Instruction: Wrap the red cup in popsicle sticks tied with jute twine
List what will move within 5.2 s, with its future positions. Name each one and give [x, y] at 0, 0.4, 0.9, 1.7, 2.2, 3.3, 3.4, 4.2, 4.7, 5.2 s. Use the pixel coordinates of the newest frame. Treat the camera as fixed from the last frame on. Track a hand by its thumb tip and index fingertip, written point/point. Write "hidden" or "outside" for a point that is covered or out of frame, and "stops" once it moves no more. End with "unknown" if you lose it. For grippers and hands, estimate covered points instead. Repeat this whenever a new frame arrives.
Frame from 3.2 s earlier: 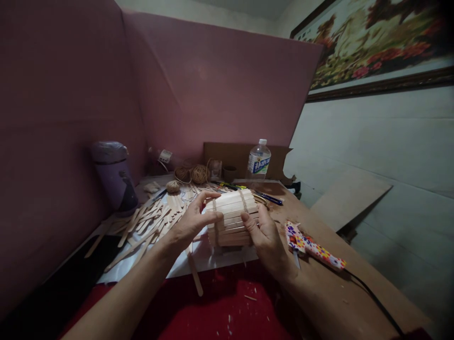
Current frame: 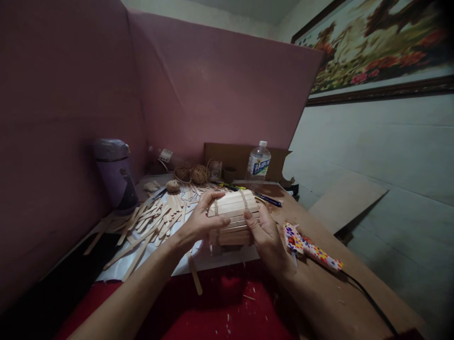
left hand: [229, 217]/[225, 197] [238, 219]/[225, 199] [237, 220]/[224, 198] [237, 220]/[223, 198] [224, 200]/[223, 195] [209, 195]/[212, 199] [207, 195]/[209, 198] [229, 211]/[231, 218] [192, 183]/[192, 198] [211, 192]/[213, 197]
right hand: [246, 210]/[241, 205] [245, 209]/[240, 205] [245, 209]/[240, 204] [243, 208]/[240, 205] [249, 203]/[237, 205] [245, 205]/[234, 203] [247, 204]/[236, 204] [243, 206]/[234, 205] [245, 207]/[235, 206] [245, 212]/[238, 215]

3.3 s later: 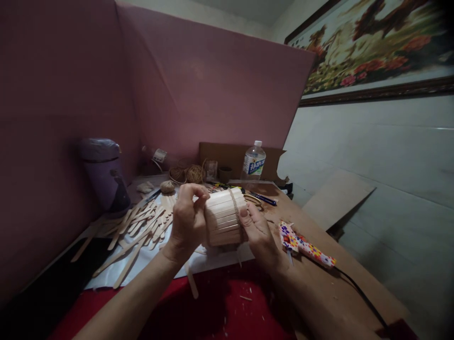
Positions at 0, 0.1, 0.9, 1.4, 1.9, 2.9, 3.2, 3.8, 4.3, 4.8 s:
left hand: [204, 196]/[207, 201] [202, 196]/[205, 199] [225, 212]/[227, 218] [187, 184]/[187, 199] [206, 193]/[209, 198] [202, 190]/[211, 202] [208, 196]/[213, 205] [188, 183]/[206, 187] [200, 205]/[214, 191] [202, 221]/[214, 188]
right hand: [241, 206]/[230, 203] [243, 205]/[232, 205] [239, 207]/[230, 206] [241, 208]/[231, 207] [241, 213]/[234, 216] [244, 205]/[242, 201] [246, 202]/[240, 201] [243, 210]/[240, 194] [256, 217]/[233, 197] [226, 247]/[241, 191]

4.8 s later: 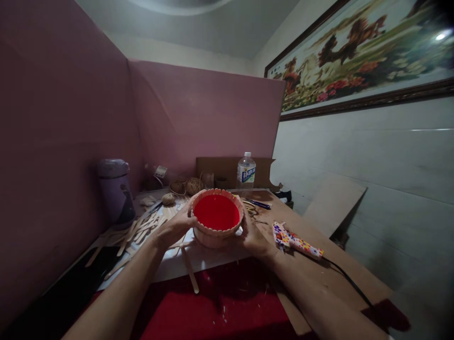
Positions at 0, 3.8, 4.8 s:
red cup wrapped in popsicle sticks and twine: [216, 218] [217, 229] [216, 203]
left hand: [199, 217]/[209, 193] [198, 235]/[213, 208] [194, 197]/[204, 195]
right hand: [221, 241]/[232, 194] [244, 235]/[248, 220] [233, 208]/[224, 204]

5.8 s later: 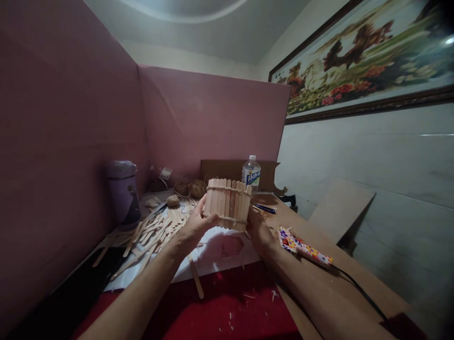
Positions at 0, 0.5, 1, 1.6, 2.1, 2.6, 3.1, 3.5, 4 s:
red cup wrapped in popsicle sticks and twine: [228, 204] [233, 202] [233, 202] [236, 197] [236, 198] [241, 199] [242, 201] [239, 200] [234, 201]
left hand: [219, 215]/[215, 193] [221, 224]/[221, 192] [223, 215]/[218, 195] [224, 214]/[216, 190] [228, 217]/[214, 192] [224, 212]/[218, 194] [229, 218]/[218, 196] [224, 213]/[218, 194] [218, 208]/[220, 198]

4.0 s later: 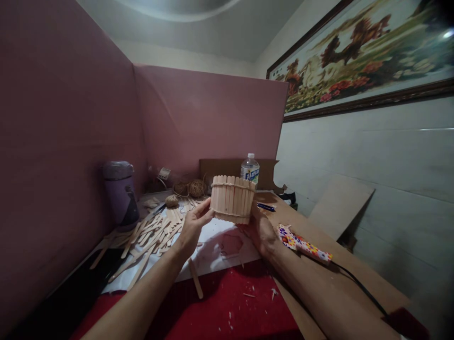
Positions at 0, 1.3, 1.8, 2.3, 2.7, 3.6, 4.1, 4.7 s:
red cup wrapped in popsicle sticks and twine: [232, 199] [218, 211] [214, 208] stops
left hand: [216, 207]/[218, 197] [207, 205]/[209, 203] unknown
right hand: [250, 199]/[240, 203] [233, 220]/[235, 209] [231, 228]/[226, 210] [231, 224]/[227, 218] [233, 221]/[228, 222] [235, 216]/[232, 219] [235, 216]/[232, 220] [246, 208]/[246, 202]

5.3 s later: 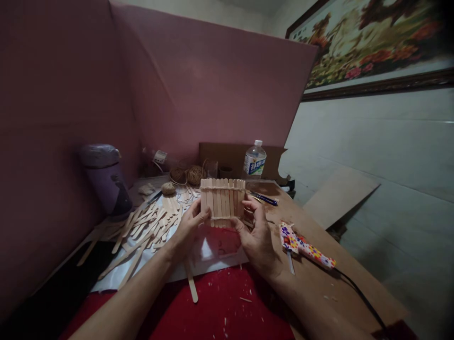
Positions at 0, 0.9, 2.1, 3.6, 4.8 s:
red cup wrapped in popsicle sticks and twine: [223, 203] [222, 205] [223, 221] [227, 222] [228, 220]
left hand: [210, 206]/[213, 196] [220, 229]/[216, 195] [218, 222]/[211, 192] [229, 231]/[214, 191] [227, 228]/[211, 192]
right hand: [234, 217]/[240, 206] [239, 213]/[245, 192] [232, 220]/[229, 223] stops

